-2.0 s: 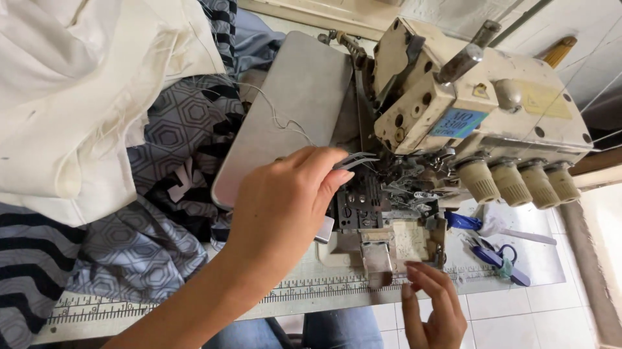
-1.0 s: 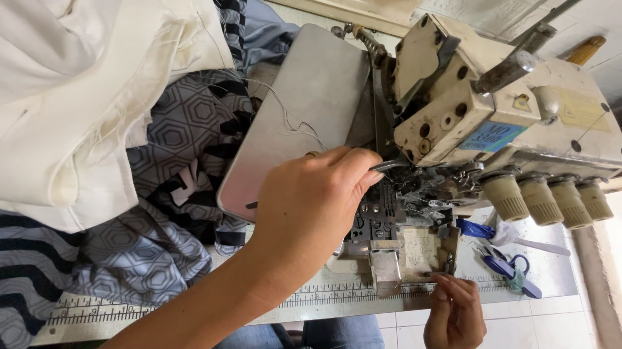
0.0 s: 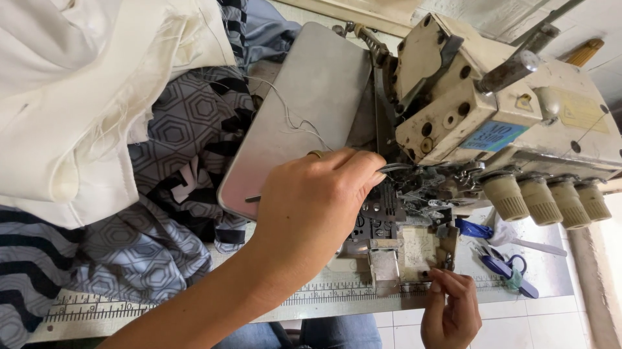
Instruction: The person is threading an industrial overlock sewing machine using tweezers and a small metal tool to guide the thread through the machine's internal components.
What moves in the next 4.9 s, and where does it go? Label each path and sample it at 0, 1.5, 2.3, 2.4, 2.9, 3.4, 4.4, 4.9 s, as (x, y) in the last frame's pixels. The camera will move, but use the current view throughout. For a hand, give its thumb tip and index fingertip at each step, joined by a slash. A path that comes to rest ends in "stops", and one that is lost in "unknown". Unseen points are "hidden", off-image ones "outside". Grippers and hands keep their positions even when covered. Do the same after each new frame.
metal tweezers: (384, 170) (393, 173) (390, 174) (384, 169) (371, 213) (436, 325) (459, 345) (464, 348)
thin white thread: (299, 125) (299, 125) (299, 125) (299, 125) (299, 125) (299, 125) (367, 143) (379, 153)
left hand: (373, 173)/(367, 180) (348, 168)/(371, 180) (340, 172)/(361, 200) (337, 171)/(359, 190) (357, 228)/(360, 211) (364, 192)/(372, 171) (355, 142)/(356, 107) (350, 124)/(346, 128)
right hand: (440, 281)/(434, 273) (438, 277)/(433, 270) (437, 276)/(433, 270) (438, 277)/(433, 270) (441, 301)/(432, 285) (486, 313)/(451, 310) (501, 329)/(471, 322) (500, 333)/(472, 325)

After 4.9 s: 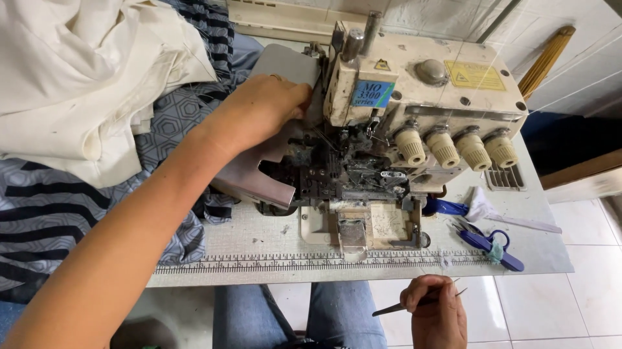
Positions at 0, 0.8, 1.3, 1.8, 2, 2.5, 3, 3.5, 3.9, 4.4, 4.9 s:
metal tweezers: (416, 302) (422, 304) (425, 305) (425, 308) (429, 312) (432, 317) (429, 313) (420, 309) stops
thin white thread: (317, 132) (315, 116) (311, 103) (305, 92) (305, 87) (308, 74) (304, 83) (308, 91) (312, 96) (316, 103) (313, 96)
left hand: (291, 111)/(287, 114) (284, 91)/(293, 94) (278, 68)/(275, 79) (266, 57)/(268, 62) (283, 45)/(274, 58) (286, 29)/(278, 40) (298, 42)/(298, 40) (305, 118)/(310, 108) (291, 99)/(324, 76) (286, 70)/(300, 70) (298, 65)/(291, 70)
right hand: (449, 286)/(422, 281) (455, 287)/(427, 284) (457, 289)/(430, 283) (460, 292)/(433, 286) (465, 296)/(436, 289) (468, 300)/(441, 292) (465, 294)/(439, 287) (453, 289)/(425, 284) stops

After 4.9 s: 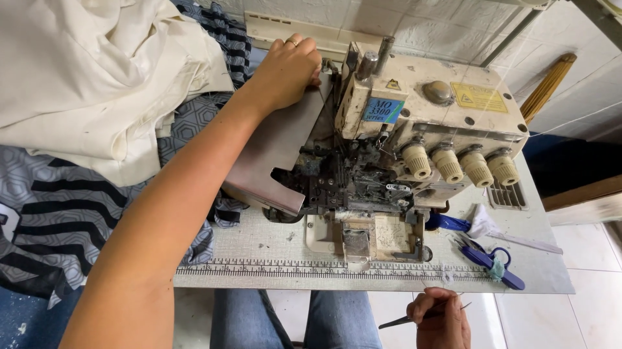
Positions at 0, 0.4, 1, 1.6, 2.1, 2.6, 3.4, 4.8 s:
metal tweezers: (422, 316) (403, 331) (357, 262) (291, 163) (318, 145) (327, 147) (314, 140) (317, 136)
thin white thread: (325, 107) (323, 102) (320, 96) (320, 96) (320, 96) (320, 96) (320, 96) (328, 124)
left hand: (311, 77)/(305, 81) (311, 125)/(316, 116) (289, 194)/(301, 205) (254, 164)/(275, 150) (289, 140)/(299, 145) (311, 138)/(306, 153) (291, 132)/(307, 133) (293, 117)/(303, 130)
right hand: (455, 298)/(429, 290) (416, 292)/(401, 287) (423, 280)/(414, 266) (409, 281)/(392, 275) (431, 270)/(429, 260) (423, 262)/(422, 255) stops

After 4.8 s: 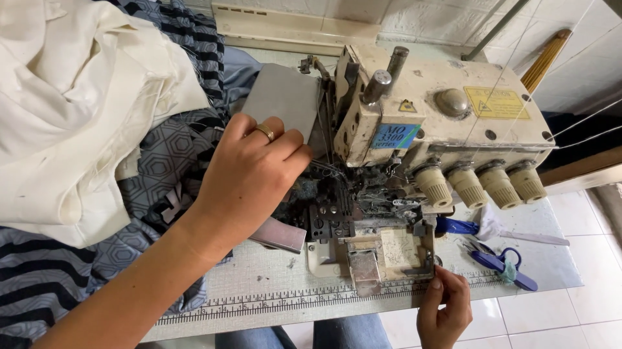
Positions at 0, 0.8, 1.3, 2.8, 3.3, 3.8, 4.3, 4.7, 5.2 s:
metal tweezers: (316, 163) (284, 127) (256, 97) (286, 119) (274, 104) (247, 82) (228, 68) (199, 43) (299, 144)
thin white thread: (325, 141) (323, 145) (313, 133) (327, 144) (322, 139) (311, 130) (302, 122) stops
left hand: (285, 143)/(298, 158) (248, 114)/(266, 132) (226, 86)/(238, 104) (266, 105)/(282, 116) (242, 95)/(267, 101) (212, 81)/(245, 79) (212, 64)/(223, 74) (191, 53)/(191, 39) (291, 132)/(296, 135)

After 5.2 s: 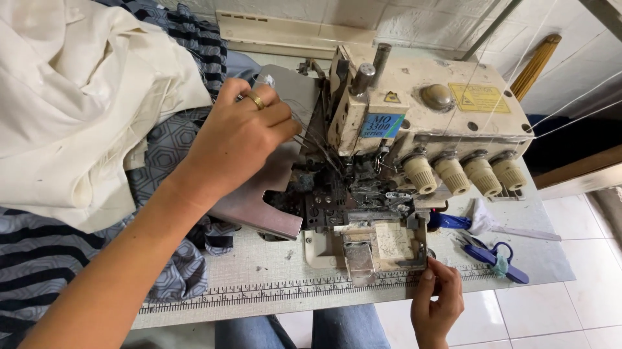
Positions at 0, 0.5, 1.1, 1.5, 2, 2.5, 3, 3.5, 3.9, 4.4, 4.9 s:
metal tweezers: (296, 139) (303, 138) (292, 131) (261, 96) (228, 67) (214, 49) (296, 128) (287, 114) (250, 84) (284, 126) (276, 110)
thin white thread: (313, 139) (319, 146) (323, 151) (312, 135) (296, 115) (311, 134) (328, 154) (325, 145) (303, 107) (304, 105) (313, 136)
left hand: (289, 127)/(293, 130) (283, 111)/(288, 131) (283, 108)/(283, 122) (242, 80)/(247, 97) (219, 58)/(223, 65) (202, 52)/(213, 43) (286, 130)/(298, 122) (280, 108)/(286, 115) (239, 86)/(247, 82) (262, 118)/(281, 120) (265, 93)/(263, 110)

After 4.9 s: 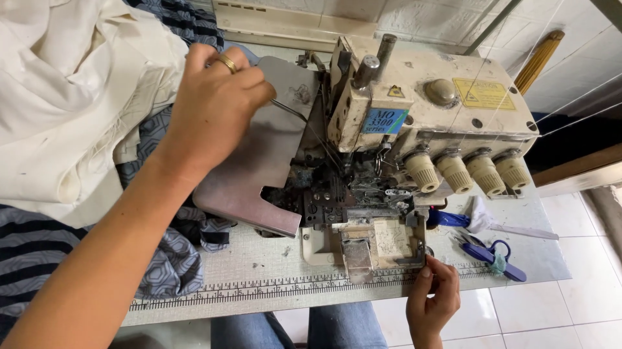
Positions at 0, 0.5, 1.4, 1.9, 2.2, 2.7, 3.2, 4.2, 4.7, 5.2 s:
metal tweezers: (275, 103) (227, 65) (420, 301) (501, 293) (493, 287) (478, 289) (478, 288) (476, 287) (477, 288) hidden
thin white thread: (313, 131) (288, 97) (288, 97) (290, 109) (286, 114) (282, 130) (295, 153) (292, 106) (285, 93) (277, 101)
left hand: (264, 85)/(262, 102) (220, 56)/(219, 63) (338, 242)/(353, 226) (263, 74)/(275, 81) (288, 116)/(289, 78) (230, 98)/(239, 109) (273, 138)/(266, 131) (245, 50)/(242, 60) (210, 26)/(215, 36) outside
right hand: (430, 270)/(430, 258) (429, 270)/(431, 258) (392, 311)/(386, 305) (477, 287)/(467, 287) (471, 282)/(459, 281) (462, 282)/(453, 281) (461, 284)/(452, 282) (459, 282)/(453, 279) (460, 283)/(453, 279) (556, 267)/(539, 258)

